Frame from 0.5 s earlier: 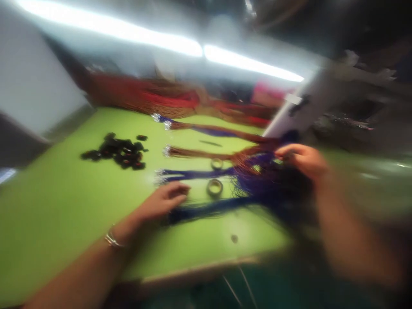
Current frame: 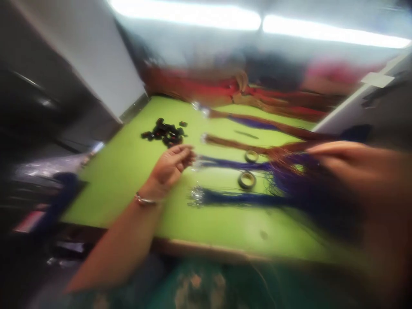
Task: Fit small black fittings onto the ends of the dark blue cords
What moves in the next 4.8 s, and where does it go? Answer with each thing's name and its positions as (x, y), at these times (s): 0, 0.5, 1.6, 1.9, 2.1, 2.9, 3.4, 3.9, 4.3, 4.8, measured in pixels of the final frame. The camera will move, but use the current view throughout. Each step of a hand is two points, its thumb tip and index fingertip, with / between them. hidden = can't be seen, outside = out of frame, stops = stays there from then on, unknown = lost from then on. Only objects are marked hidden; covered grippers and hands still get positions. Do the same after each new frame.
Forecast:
small black fitting: hidden hidden (181, 153) (204, 163) (204, 163) (206, 164) (209, 166) (211, 168) (198, 174) (199, 176)
right hand: (318, 164)/(308, 157) (209, 180)/(210, 185) (217, 170)/(215, 173) (220, 165)/(218, 169) (219, 166)/(217, 170) (219, 169)/(218, 172) (217, 169)/(218, 174) (216, 169)/(217, 174) (217, 173)/(213, 175) (211, 157)/(210, 161)

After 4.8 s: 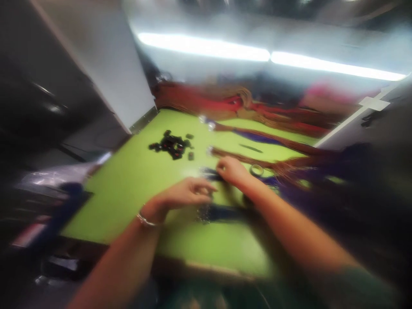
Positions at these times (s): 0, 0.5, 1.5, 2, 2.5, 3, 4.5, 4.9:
small black fitting: (207, 191) (211, 182) (219, 184) (221, 183) (222, 183) (218, 182) (222, 183) (222, 184)
dark blue cord: hidden (222, 168) (225, 181) (225, 182) (226, 182) hidden hidden hidden
brown cord: hidden hidden hidden hidden hidden (240, 156) (229, 180) (229, 181)
left hand: (209, 202)/(218, 194) (211, 188)/(215, 181) (221, 184)/(223, 176) (222, 186)/(223, 178) (222, 187)/(222, 179) (220, 185)/(220, 178) (224, 184)/(222, 177) (224, 187)/(223, 179)
right hand: (217, 171)/(216, 174) (223, 168)/(221, 173) (227, 184)/(226, 187) (227, 186)/(225, 190) (228, 185)/(225, 188) (240, 159)/(239, 160) (231, 181)/(229, 188) (232, 184)/(232, 191)

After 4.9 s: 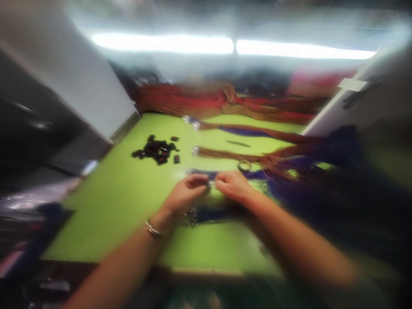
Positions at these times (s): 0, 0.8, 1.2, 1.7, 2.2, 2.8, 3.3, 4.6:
small black fitting: (207, 185) (209, 183) (211, 185) (211, 185) (216, 173) hidden hidden hidden
small black fitting: (176, 159) (176, 159) (176, 159) (176, 159) (176, 159) (176, 159) (176, 159) (180, 175)
brown cord: (216, 180) (215, 178) (214, 182) (215, 182) (225, 171) (338, 168) hidden hidden
left hand: (208, 188)/(208, 179) (209, 186)/(209, 178) (210, 190)/(211, 181) (210, 189)/(210, 182) (206, 182)/(207, 172) (199, 176)/(205, 173) (168, 165)/(173, 164) (179, 176)/(183, 171)
right hand: (219, 183)/(220, 190) (215, 181)/(216, 186) (215, 185)/(216, 190) (215, 183)/(216, 188) (223, 171)/(226, 177) (336, 170)/(338, 169) unknown

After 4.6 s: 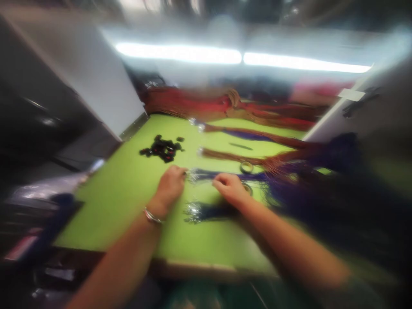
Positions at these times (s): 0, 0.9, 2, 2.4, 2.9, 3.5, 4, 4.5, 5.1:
small black fitting: (184, 173) (205, 182) (204, 187) (204, 187) (207, 190) (204, 181) (207, 182) (210, 183) (214, 185)
dark blue cord: hidden hidden hidden (237, 167) (239, 165) (208, 175) (219, 179) (217, 181) (219, 182)
left hand: (183, 174)/(187, 170) (206, 183)/(208, 174) (205, 194)/(208, 188) (206, 195)/(209, 188) (210, 194)/(212, 179) (207, 190)/(201, 163) (209, 183)/(211, 176) (210, 184)/(213, 176) (215, 188)/(217, 179)
right hand: (216, 183)/(215, 188) (215, 185)/(215, 190) (233, 171)/(232, 172) (237, 166)/(236, 168) (239, 166)/(238, 169) (209, 178)/(207, 183) (221, 181)/(218, 183) (218, 185)/(219, 191) (218, 184)/(223, 191)

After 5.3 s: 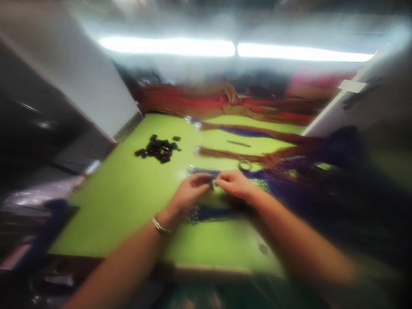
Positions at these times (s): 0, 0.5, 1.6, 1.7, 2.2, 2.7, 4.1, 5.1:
dark blue cord: (216, 180) (216, 181) (221, 191) (221, 191) (222, 191) hidden hidden hidden
brown cord: hidden hidden (222, 154) (212, 155) (218, 175) (217, 179) (217, 183) (313, 155)
left hand: (212, 186)/(212, 177) (212, 187)/(213, 179) (207, 183)/(208, 175) (207, 183)/(208, 175) (208, 183)/(210, 175) (212, 186)/(212, 177) (213, 190)/(216, 183) (210, 201)/(213, 200)
right hand: (217, 182)/(220, 189) (217, 184)/(218, 190) (223, 156)/(222, 160) (215, 160)/(212, 163) (218, 175)/(217, 181) (220, 181)/(220, 188) (218, 185)/(217, 190) (320, 166)/(309, 158)

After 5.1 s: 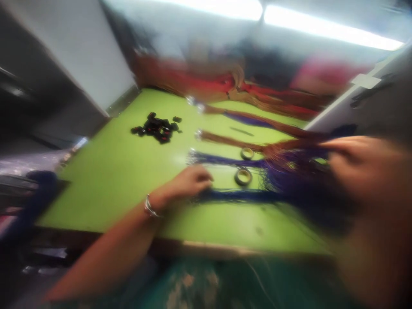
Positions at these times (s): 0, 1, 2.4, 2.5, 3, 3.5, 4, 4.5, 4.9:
pile of small black fittings: (156, 128) hidden (168, 141) (168, 141) (163, 143) stops
small black fitting: hidden hidden hidden hidden (208, 160) (214, 169) (215, 169) (216, 173) (208, 175)
dark blue cord: hidden hidden (215, 183) (209, 183) (226, 167) (225, 168) (224, 170) (220, 174) hidden
right hand: (325, 156)/(315, 148) (220, 188)/(224, 193) (218, 187)/(213, 188) (215, 187)/(210, 190) (227, 171)/(225, 174) (228, 172)/(223, 173) (227, 174)/(225, 179) (223, 176)/(223, 181) (221, 177)/(219, 179)

